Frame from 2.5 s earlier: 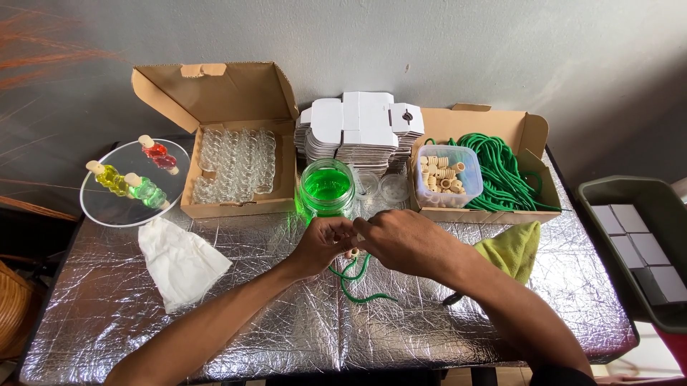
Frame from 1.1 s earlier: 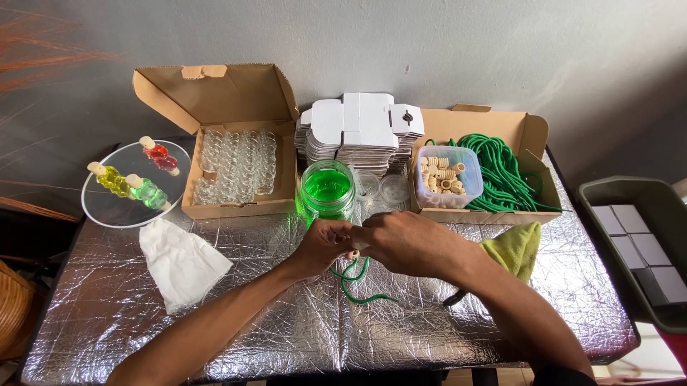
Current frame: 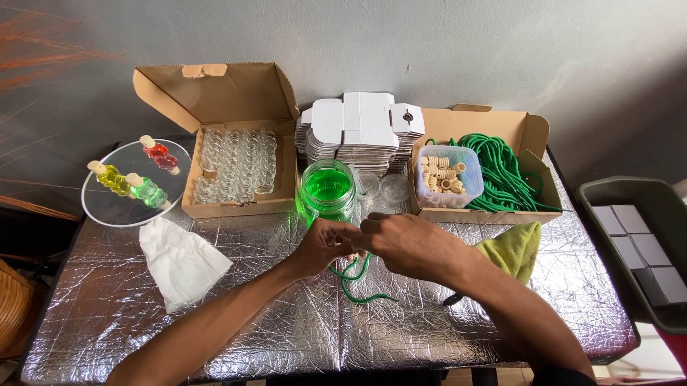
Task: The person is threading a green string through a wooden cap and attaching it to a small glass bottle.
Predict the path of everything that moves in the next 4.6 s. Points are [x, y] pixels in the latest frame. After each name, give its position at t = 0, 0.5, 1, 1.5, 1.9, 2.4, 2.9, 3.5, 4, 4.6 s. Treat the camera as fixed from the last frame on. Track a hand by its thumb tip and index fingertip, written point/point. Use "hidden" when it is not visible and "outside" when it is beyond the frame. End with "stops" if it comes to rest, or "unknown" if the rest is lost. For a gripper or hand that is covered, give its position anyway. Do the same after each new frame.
right hand: [392, 245]/[381, 251] [393, 245]/[380, 250] [398, 249]/[380, 252] [394, 246]/[377, 252] [391, 246]/[376, 252] [394, 248]/[376, 252] [392, 249]/[371, 255] [392, 249]/[372, 255] [395, 235]/[371, 242] [383, 239]/[359, 249]

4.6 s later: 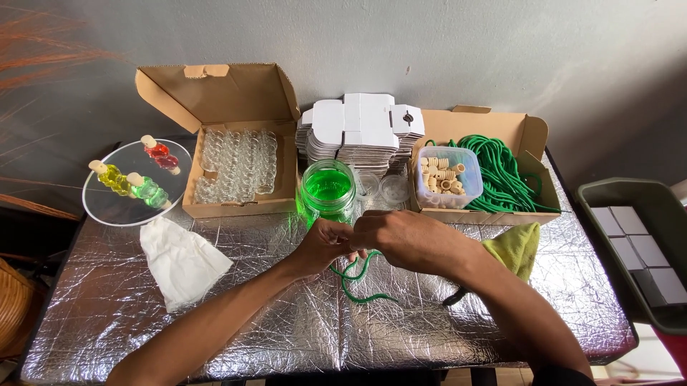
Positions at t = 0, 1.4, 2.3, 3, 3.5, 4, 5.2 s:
right hand: [383, 239]/[360, 248] [359, 250]/[364, 232] [361, 254]/[371, 239] [363, 257]/[373, 243] [367, 257]/[376, 245] [387, 248]/[380, 245] [370, 254]/[368, 252]

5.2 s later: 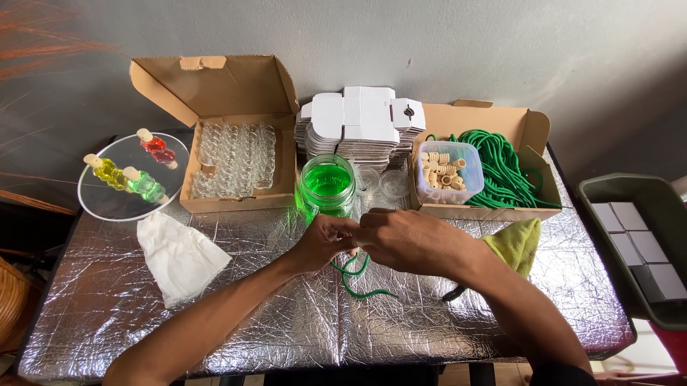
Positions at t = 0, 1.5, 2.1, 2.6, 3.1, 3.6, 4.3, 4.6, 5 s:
right hand: [370, 250]/[369, 249] [374, 248]/[371, 251] [376, 245]/[379, 248] [377, 244]/[377, 246] [380, 243]/[381, 251] [383, 245]/[378, 248] [377, 243]/[369, 241] [372, 238]/[372, 238] [361, 240]/[362, 234]

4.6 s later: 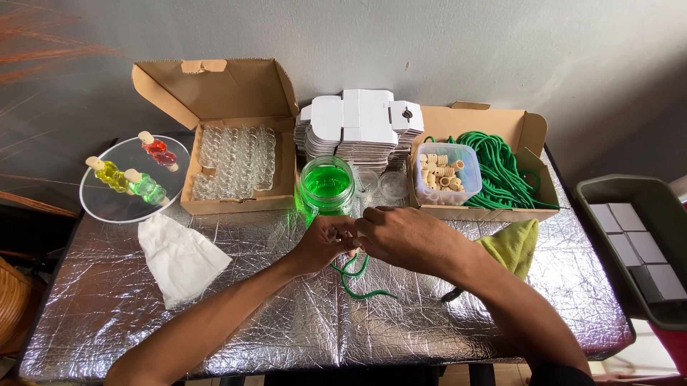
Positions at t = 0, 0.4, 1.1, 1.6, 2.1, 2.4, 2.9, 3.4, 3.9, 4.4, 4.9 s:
right hand: [371, 238]/[371, 238] [359, 240]/[361, 235] [359, 243]/[359, 235] [356, 250]/[358, 239] [358, 248]/[362, 238] [359, 246]/[364, 237] [358, 240]/[360, 230] [371, 242]/[361, 243] [369, 241]/[353, 239] [377, 238]/[349, 240] [389, 238]/[359, 242]

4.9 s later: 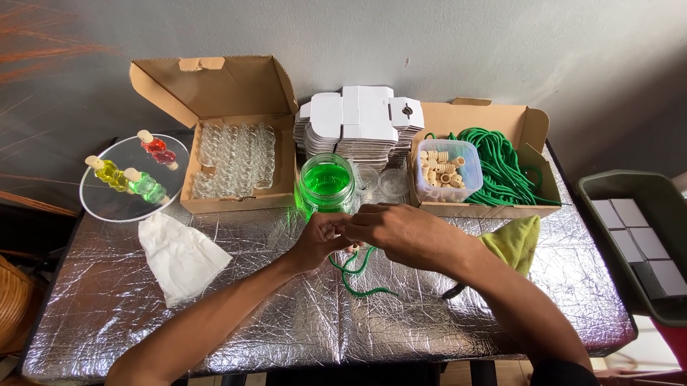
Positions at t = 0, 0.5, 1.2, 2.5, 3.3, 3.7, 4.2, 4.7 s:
right hand: [390, 236]/[360, 240] [387, 237]/[358, 240] [375, 242]/[366, 242] [386, 235]/[365, 233] [374, 237]/[357, 240] [372, 232]/[356, 233] [368, 243]/[366, 249] [368, 237]/[346, 242]

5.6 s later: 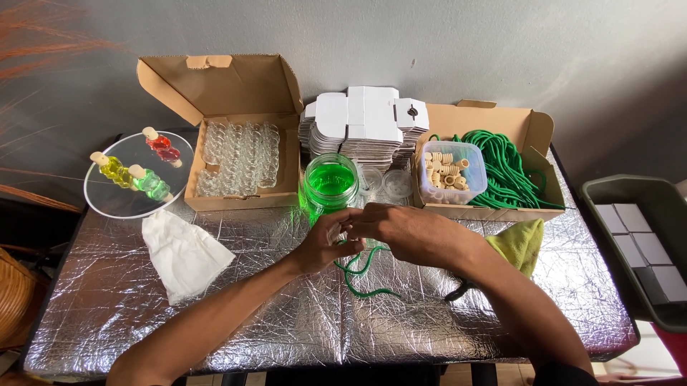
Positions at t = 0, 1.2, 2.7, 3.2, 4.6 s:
left hand: [368, 247]/[377, 217] [370, 245]/[369, 209] [372, 248]/[374, 225] [370, 248]/[369, 226] [366, 232]/[371, 228]
right hand: [395, 236]/[374, 243] [373, 242]/[377, 251] [368, 243]/[353, 247] [369, 241]/[355, 247] [368, 232]/[364, 237]

